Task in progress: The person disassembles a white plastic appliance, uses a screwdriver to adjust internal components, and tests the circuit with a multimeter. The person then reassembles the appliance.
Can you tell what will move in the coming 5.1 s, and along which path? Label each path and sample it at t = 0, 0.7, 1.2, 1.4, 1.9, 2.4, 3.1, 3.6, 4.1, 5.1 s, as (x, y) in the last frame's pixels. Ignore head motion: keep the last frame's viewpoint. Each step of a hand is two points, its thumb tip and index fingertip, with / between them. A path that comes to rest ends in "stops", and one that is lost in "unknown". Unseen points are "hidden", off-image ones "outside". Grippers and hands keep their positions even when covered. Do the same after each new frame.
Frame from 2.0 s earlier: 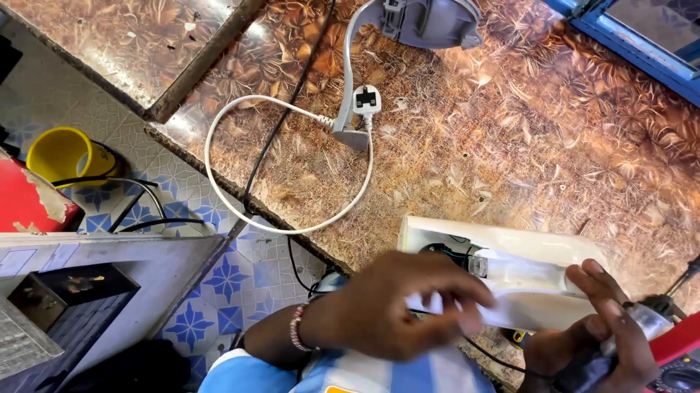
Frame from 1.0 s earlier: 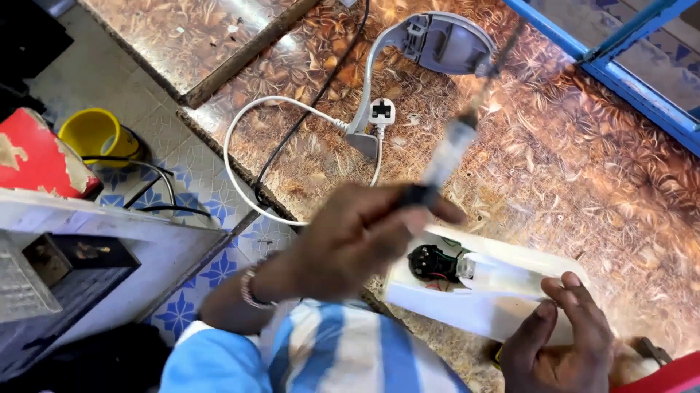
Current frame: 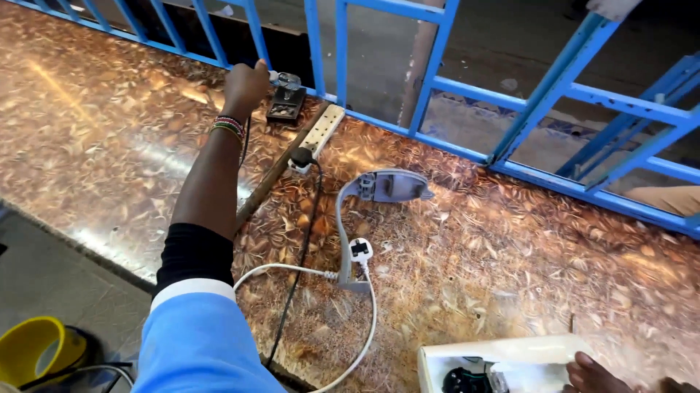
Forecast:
white plastic kettle body: (503, 369) outside outside outside (573, 360) (534, 347) (524, 352) (531, 373) (541, 368) (549, 371)
soldering iron: (268, 76) (307, 110) (345, 143) (365, 159) hidden hidden hidden hidden hidden hidden
yellow and black screwdriver: (571, 323) (571, 323) (571, 323) (571, 323) (571, 323) (571, 323) (571, 323) (571, 323) (571, 323) outside
left hand: (263, 63)/(264, 88) (330, 131)/(313, 120) outside/(500, 375) outside/(505, 390) outside/(545, 384) outside/(528, 330) outside/(486, 316) (519, 365)/(512, 316) (551, 327)/(562, 315) (567, 327)/(574, 311)
right hand: (585, 361)/(589, 367) outside outside outside outside outside outside/(567, 391) outside outside outside

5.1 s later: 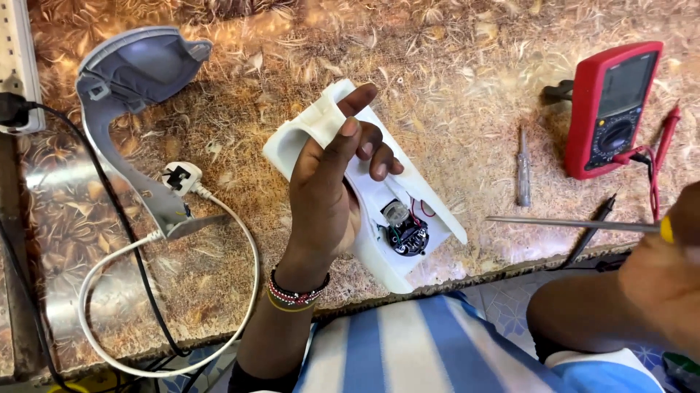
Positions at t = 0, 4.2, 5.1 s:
white plastic kettle body: (366, 188) (353, 148) (329, 147)
left hand: (354, 123)/(373, 88) (327, 90)/(339, 130) (317, 100)/(328, 137)

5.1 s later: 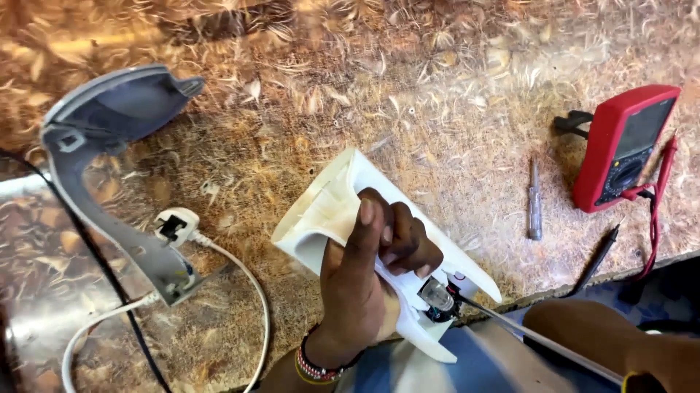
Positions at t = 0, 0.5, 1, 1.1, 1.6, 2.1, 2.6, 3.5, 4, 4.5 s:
white plastic kettle body: (388, 257) (410, 326) (410, 329) (409, 328) (405, 334) (412, 334) (411, 335) (399, 321) (411, 325) (411, 323)
yellow and black screwdriver: hidden outside outside outside outside hidden outside (608, 382) outside (646, 386)
left hand: (373, 205)/(381, 238) (386, 227)/(388, 257) (388, 241)/(388, 266) (388, 242)/(387, 269) (384, 254)/(381, 274) (386, 255)/(387, 267) (391, 257)/(386, 277) (380, 256)/(388, 269) (397, 268)/(400, 272) (398, 267)/(400, 265)

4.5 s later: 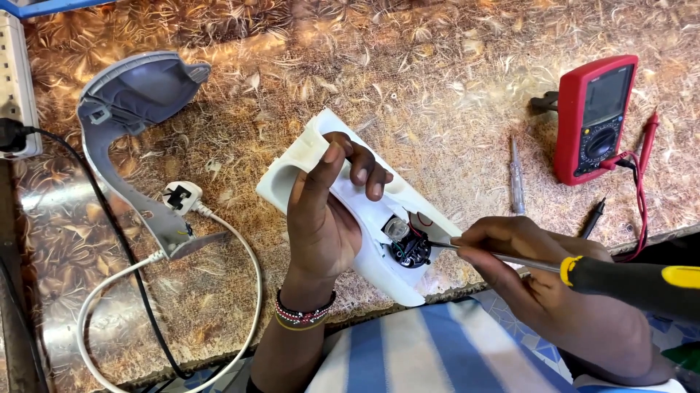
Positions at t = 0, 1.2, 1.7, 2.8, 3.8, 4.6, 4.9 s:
yellow and black screwdriver: (574, 272) (572, 271) (588, 269) (545, 255) (497, 112) (441, 161) (441, 161)
black multimeter probe: (592, 221) (592, 221) (592, 221) (592, 221) (592, 221) (619, 226) (621, 222)
right hand: (468, 255)/(468, 237) (480, 265)/(447, 237) (489, 264)/(461, 235) (443, 241)/(472, 252) (496, 159)/(485, 153) (583, 226)/(585, 222) (571, 209)/(564, 189)

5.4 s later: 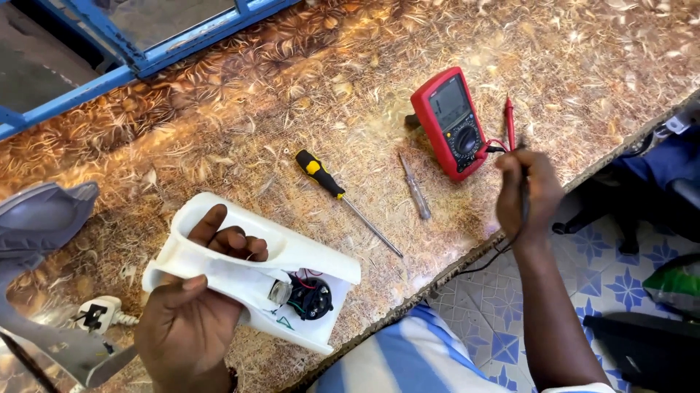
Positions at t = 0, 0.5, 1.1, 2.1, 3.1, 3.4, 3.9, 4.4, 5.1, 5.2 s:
white plastic kettle body: (257, 273) (261, 266) (261, 241) (245, 219) stops
black multimeter probe: (524, 188) (550, 153) (281, 300) (262, 309) (327, 309) (332, 303) (352, 292) (273, 266) (264, 262) (293, 264)
red multimeter probe: (510, 123) (539, 101) (291, 231) (215, 309) (260, 376) (266, 367) (273, 366) (278, 366) stops
left hand: (200, 276)/(221, 213) (231, 263)/(205, 261) (192, 280)/(212, 237) (215, 310)/(229, 270) (274, 340)/(279, 320) (280, 330)/(280, 315) (283, 327)/(283, 310) (292, 320)/(288, 305) stops
right hand: (503, 163)/(501, 161) (531, 139)/(523, 133) (308, 282)/(300, 285) (308, 291)/(298, 248) (336, 302)/(321, 281) (337, 298)/(325, 277) (353, 277)/(341, 254) (295, 245)/(286, 234) (287, 253)/(283, 228) (313, 256)/(302, 227)

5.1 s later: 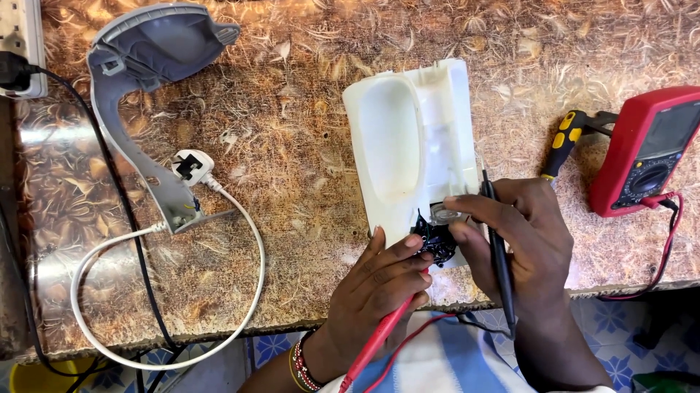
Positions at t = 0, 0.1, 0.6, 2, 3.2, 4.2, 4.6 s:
white plastic kettle body: (411, 162) (411, 162) (411, 162) (411, 162) (411, 162) (432, 173) (422, 178)
black multimeter probe: (499, 251) (531, 270) (519, 317) (511, 248) (532, 318) hidden hidden
red multimeter probe: (381, 331) (384, 329) (387, 330) (397, 330) (394, 327) (322, 287) (363, 206)
left hand: (425, 298)/(427, 279) (424, 297)/(426, 279) (431, 298)/(431, 284) (441, 296)/(443, 282) (434, 294)/(439, 282) (372, 252)/(379, 217) (366, 172)/(368, 117)
right hand: (463, 231)/(459, 197) (505, 255)/(483, 207) (474, 286)/(483, 274) (466, 222)/(471, 198) (511, 292)/(496, 284) (495, 262)/(504, 209) (468, 260)/(490, 211)

